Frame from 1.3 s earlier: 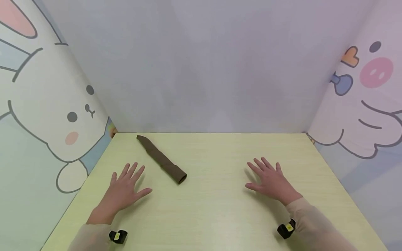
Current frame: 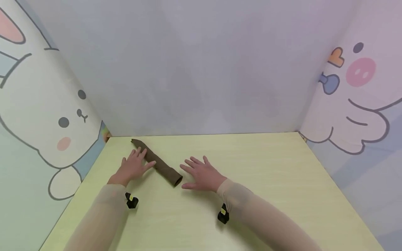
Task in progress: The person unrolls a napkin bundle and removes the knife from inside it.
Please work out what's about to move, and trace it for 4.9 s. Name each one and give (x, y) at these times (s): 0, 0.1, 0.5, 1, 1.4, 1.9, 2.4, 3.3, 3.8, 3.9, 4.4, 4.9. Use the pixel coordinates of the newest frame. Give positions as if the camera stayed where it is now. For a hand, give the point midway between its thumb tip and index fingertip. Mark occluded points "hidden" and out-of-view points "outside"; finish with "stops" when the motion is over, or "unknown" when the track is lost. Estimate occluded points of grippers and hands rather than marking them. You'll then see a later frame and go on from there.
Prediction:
brown rolled napkin: (158, 164) (158, 164) (157, 164) (157, 163) (157, 164) (158, 165) (163, 168) (172, 176) (175, 179) stops
right hand: (180, 178) (176, 178) (166, 177) unknown

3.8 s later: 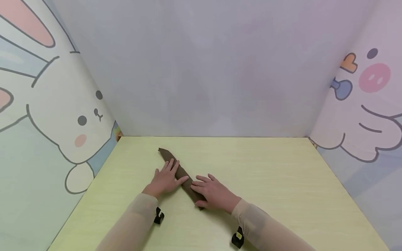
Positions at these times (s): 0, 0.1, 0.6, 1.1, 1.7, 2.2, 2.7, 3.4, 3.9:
brown rolled napkin: (183, 178) (184, 178) (186, 179) (185, 179) (185, 179) (187, 180) (191, 180) (202, 181) (208, 181)
left hand: (182, 170) (182, 170) (173, 167) (171, 164) (172, 164) (175, 164) unknown
right hand: (192, 198) (192, 198) (194, 186) (191, 191) unknown

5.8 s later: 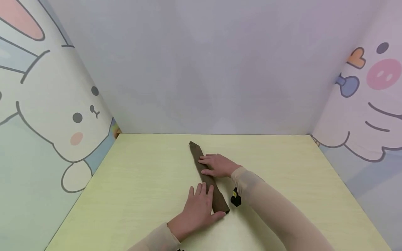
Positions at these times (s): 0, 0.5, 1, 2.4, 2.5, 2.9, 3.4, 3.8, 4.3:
brown rolled napkin: (209, 179) (213, 180) (217, 182) (221, 184) stops
right hand: (200, 168) (205, 169) (213, 170) (233, 194) (233, 197) (231, 204) (227, 205) stops

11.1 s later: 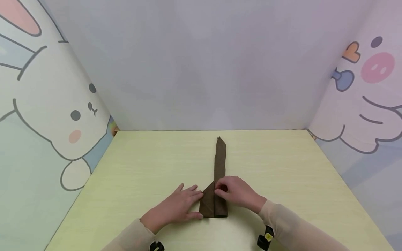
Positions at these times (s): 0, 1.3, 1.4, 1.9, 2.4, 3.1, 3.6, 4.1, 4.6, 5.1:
brown rolled napkin: (219, 179) (218, 182) (218, 182) (218, 182) (213, 182) (195, 180) (190, 181) stops
left hand: (203, 208) (191, 213) (191, 213) (201, 209) (192, 209) (172, 207) (167, 208) (174, 203) (179, 202) (177, 203)
right hand: (215, 195) (217, 195) (217, 196) (217, 194) (211, 194) (191, 192) (186, 192) (185, 192) (181, 190) (180, 192)

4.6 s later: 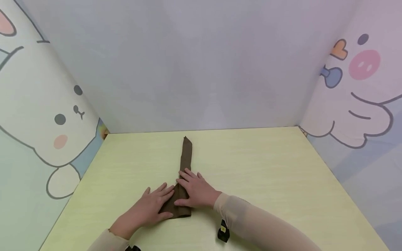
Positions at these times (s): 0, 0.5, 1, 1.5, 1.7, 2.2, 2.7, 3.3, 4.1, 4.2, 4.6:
right hand: (174, 193) (173, 195) (171, 195) (174, 195) (176, 195) (181, 194) (187, 194) (191, 194) (179, 187) (180, 187) (184, 187)

